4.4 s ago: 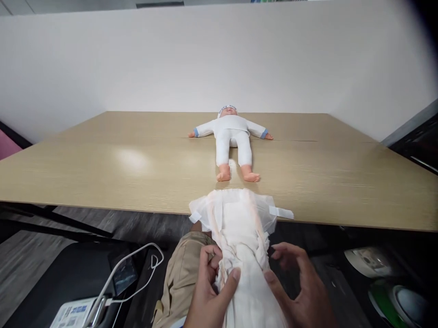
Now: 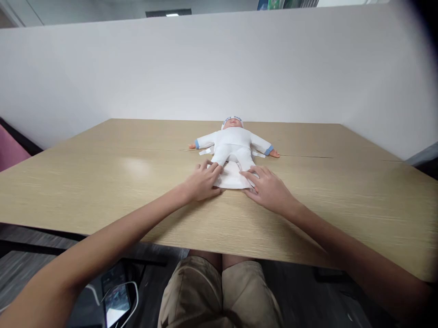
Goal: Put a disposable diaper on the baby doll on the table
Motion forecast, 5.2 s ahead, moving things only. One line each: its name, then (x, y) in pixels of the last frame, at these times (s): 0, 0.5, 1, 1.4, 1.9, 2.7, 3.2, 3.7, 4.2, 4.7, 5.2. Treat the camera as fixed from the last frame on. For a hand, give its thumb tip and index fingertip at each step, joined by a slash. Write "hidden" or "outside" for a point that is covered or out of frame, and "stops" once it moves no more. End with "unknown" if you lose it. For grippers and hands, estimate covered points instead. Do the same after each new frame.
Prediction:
white disposable diaper: (232, 174) (234, 156) (231, 154) (232, 164) (233, 169) (230, 164) (230, 170) (231, 167) (230, 163) (233, 165) (233, 166)
left hand: (221, 189)/(222, 175) (224, 142)/(222, 143) (226, 136)/(226, 141) (221, 136)/(220, 137) (254, 160)/(249, 150) (216, 153)/(215, 146) (204, 157)/(195, 163) (224, 141)/(218, 146) (228, 162)/(224, 169) (233, 179)/(221, 179) (230, 177)/(222, 180)
right hand: (245, 188)/(240, 174) (248, 145)/(246, 149) (240, 140)/(238, 145) (259, 156)/(263, 157) (262, 167)/(273, 172) (245, 159)/(239, 148) (217, 154)/(226, 153) (223, 146)/(231, 153) (234, 157)/(235, 157) (237, 178)/(240, 181) (235, 187)/(235, 181)

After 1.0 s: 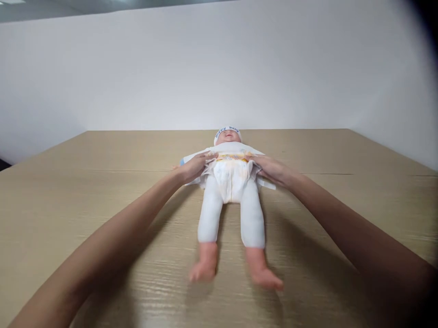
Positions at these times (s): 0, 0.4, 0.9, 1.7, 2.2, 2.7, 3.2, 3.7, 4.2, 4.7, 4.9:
white disposable diaper: (231, 177) (233, 191) (233, 197) (230, 195) (230, 201) (231, 198) (230, 200) (234, 196) (235, 197) (235, 200) (235, 200)
left hand: (223, 155)/(222, 159) (216, 157)/(214, 155) (262, 188)/(254, 173) (209, 182)/(209, 169) (193, 185)/(183, 193) (219, 166)/(212, 170) (228, 204)/(223, 212) (236, 222)/(218, 220) (232, 221)/(220, 224) (227, 218)/(212, 202) (229, 218)/(217, 209)
right hand: (241, 159)/(238, 164) (269, 182)/(272, 180) (272, 194)/(288, 201) (252, 194)/(241, 175) (211, 181)/(224, 182) (219, 171)/(231, 182) (237, 196)/(238, 196) (242, 220)/(245, 224) (240, 236)/(239, 224) (247, 215)/(260, 210) (249, 218)/(256, 219)

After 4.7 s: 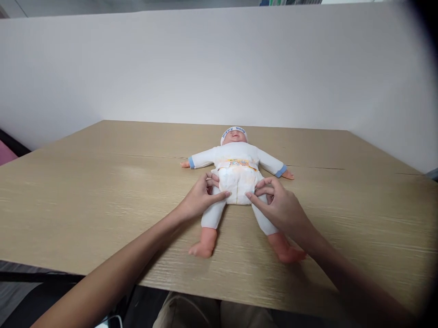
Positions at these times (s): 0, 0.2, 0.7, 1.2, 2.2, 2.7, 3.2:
white disposable diaper: (237, 182) (237, 183) (238, 181) (238, 181) outside outside outside
baby doll in white outfit: (237, 165) (237, 165) (237, 165) (237, 165) outside outside outside
left hand: (231, 193)/(218, 182) (232, 193)/(222, 188) (228, 184)/(225, 187) (211, 168)/(205, 155) unknown
right hand: (247, 192)/(258, 190) (248, 193)/(254, 196) (250, 189)/(252, 194) (265, 167)/(272, 157) outside outside outside

